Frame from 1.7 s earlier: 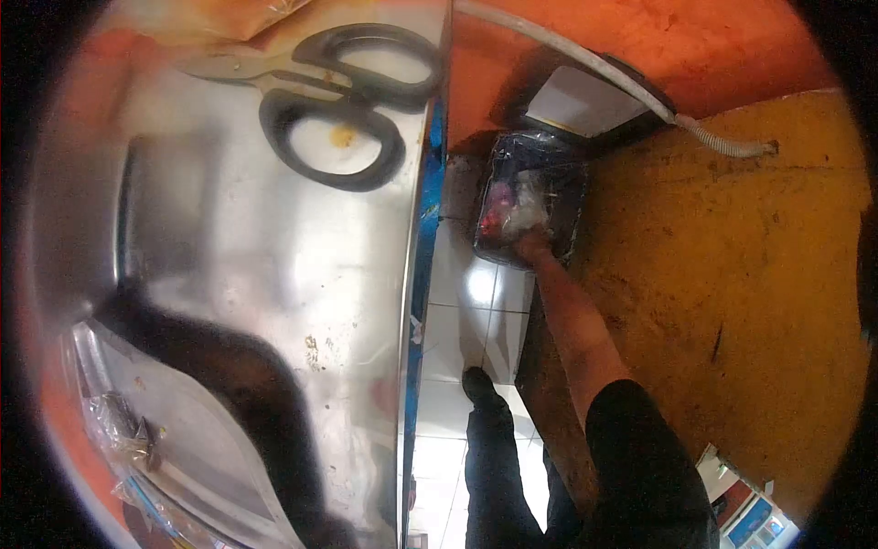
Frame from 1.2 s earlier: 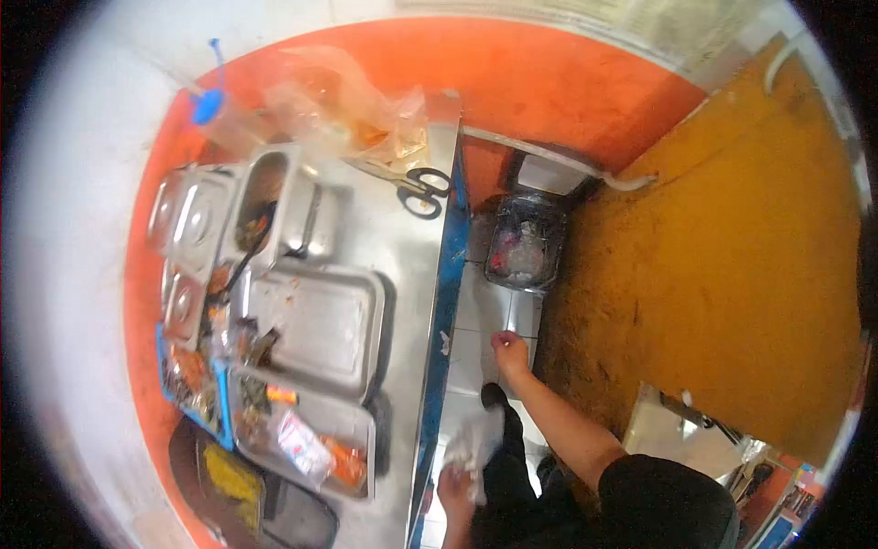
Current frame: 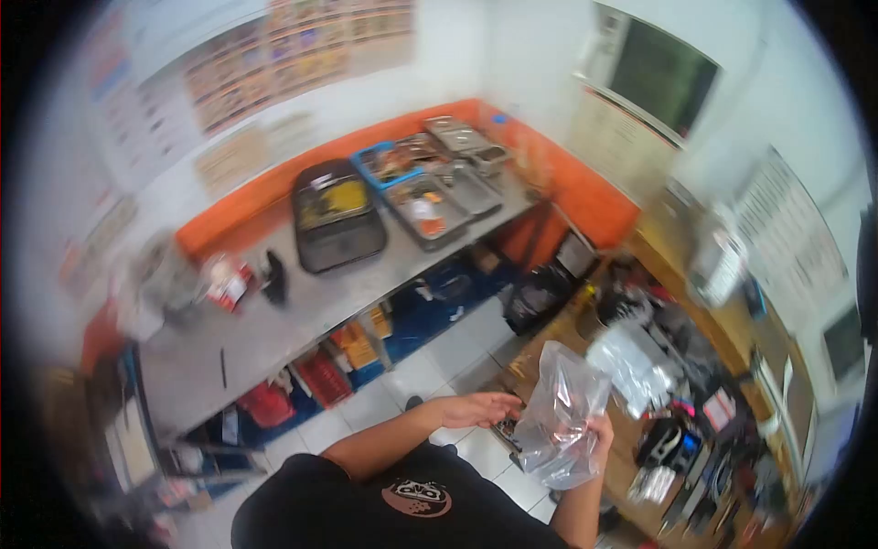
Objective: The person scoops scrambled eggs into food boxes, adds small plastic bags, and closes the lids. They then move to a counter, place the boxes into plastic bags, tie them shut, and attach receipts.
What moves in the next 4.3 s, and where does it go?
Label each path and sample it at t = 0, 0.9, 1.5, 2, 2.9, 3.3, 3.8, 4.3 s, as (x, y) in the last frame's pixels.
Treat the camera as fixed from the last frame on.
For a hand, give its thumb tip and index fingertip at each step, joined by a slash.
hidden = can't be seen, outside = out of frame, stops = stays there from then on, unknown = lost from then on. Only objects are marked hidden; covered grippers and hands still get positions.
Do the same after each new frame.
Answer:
clear plastic carrier bag: (562, 416) (416, 392) (299, 432) (241, 416) (182, 323) (168, 360) (221, 352) (204, 334)
left hand: (502, 417)/(521, 397) (370, 402)/(371, 407) (269, 439)/(269, 441) (225, 450)/(217, 439) (170, 379)/(168, 376) (139, 378)/(140, 376) (209, 287)/(226, 300) (196, 275)/(199, 277)
right hand: (595, 419)/(577, 396) (503, 355)/(514, 348) (330, 425)/(334, 426) (266, 380)/(266, 379) (221, 292)/(219, 284) (215, 265)/(218, 267) (240, 268)/(242, 272) (230, 273)/(235, 269)

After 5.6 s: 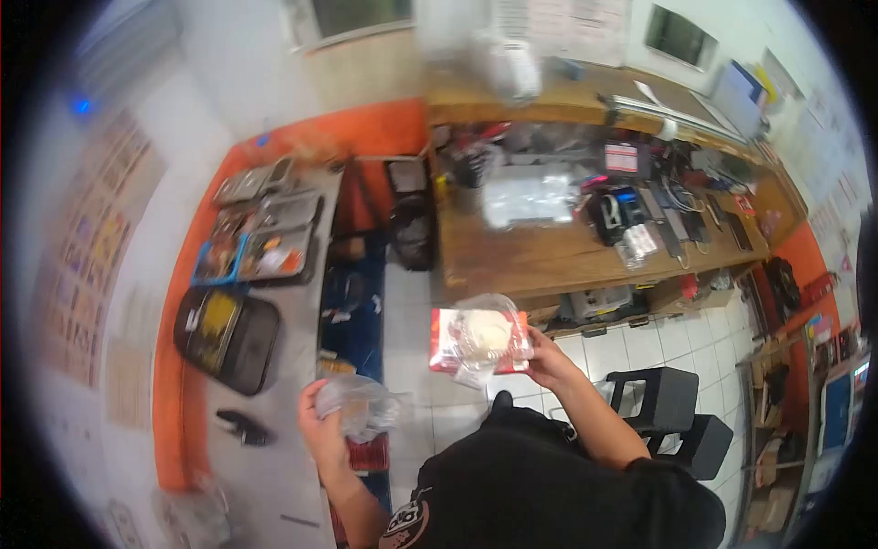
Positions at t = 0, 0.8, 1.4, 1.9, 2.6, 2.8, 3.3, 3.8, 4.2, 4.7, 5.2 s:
clear plastic carrier bag: (359, 408) (539, 239) (520, 229) (523, 236) (530, 227) (531, 228) (529, 222) (548, 181) (556, 173) (551, 182) (551, 170)
red food box with wrapped rice: (479, 340) (610, 247) (530, 235) (532, 252) (520, 248) (520, 244) (520, 225) (542, 187) stops
left hand: (339, 405)/(321, 377) (509, 230)/(508, 234) (490, 208)/(498, 222) (507, 223)/(497, 212) (514, 194)/(511, 194) (507, 211)/(504, 208) (506, 190)/(514, 198) (522, 171)/(527, 177) (537, 179)/(539, 178) (516, 185)/(518, 186) (523, 169)/(527, 171)
right hand: (516, 352)/(512, 324) (634, 259)/(633, 251) (554, 236)/(546, 227) (554, 249)/(548, 245) (531, 259)/(522, 244) (533, 257)/(532, 229) (526, 240)/(519, 235) (582, 210)/(586, 208) (559, 162)/(555, 166) (557, 178)/(555, 175) (588, 145)/(589, 138)

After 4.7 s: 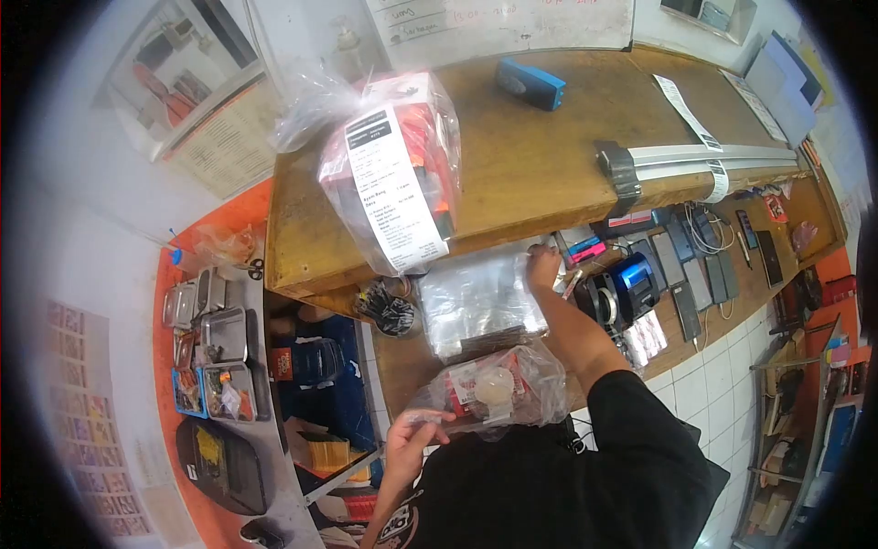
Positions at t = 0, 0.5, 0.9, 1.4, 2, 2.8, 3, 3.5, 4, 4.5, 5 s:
clear plastic carrier bag: (494, 391) (492, 383) (465, 391) (476, 394) (504, 388) (503, 378) (504, 376) (512, 372) stops
red food box with wrapped rice: (486, 388) (486, 388) (486, 388) (486, 388) (494, 382) (498, 378) (499, 376) (504, 372) stops
left hand: (431, 424)/(437, 418) (442, 397)/(451, 389) (425, 397)/(428, 380) (424, 398)/(426, 388) (477, 416)/(465, 382) (513, 379)/(513, 366) (509, 381)/(507, 372) (497, 377)/(503, 372) (498, 393)/(504, 377) stops
right hand: (534, 257)/(531, 250) (581, 215)/(584, 202) (458, 390)/(456, 386) (510, 400)/(546, 385) (534, 414)/(548, 337) (518, 328)/(511, 292) (584, 237)/(590, 232) (587, 224)/(592, 213) (610, 241)/(609, 241) stops

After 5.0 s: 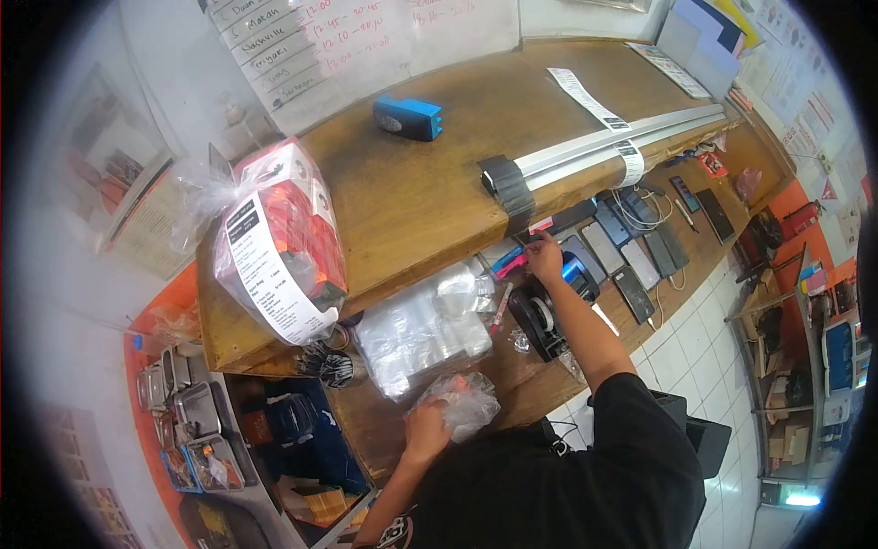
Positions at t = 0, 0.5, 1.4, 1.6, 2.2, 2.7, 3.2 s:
red food box with wrapped rice: (453, 405) (453, 408) (451, 414) (455, 412) (455, 427) stops
left hand: (450, 422)/(446, 405) (456, 424)/(448, 407) (457, 420)/(445, 408) (455, 419)/(443, 409) (446, 410)/(437, 399) (449, 434)/(448, 429) (450, 421)/(451, 418)
right hand: (527, 250)/(526, 246) (530, 251)/(529, 247) (477, 341)/(471, 339) (439, 395)/(437, 384) (449, 430)/(443, 420) (433, 405)/(436, 402) (453, 403)/(444, 385)

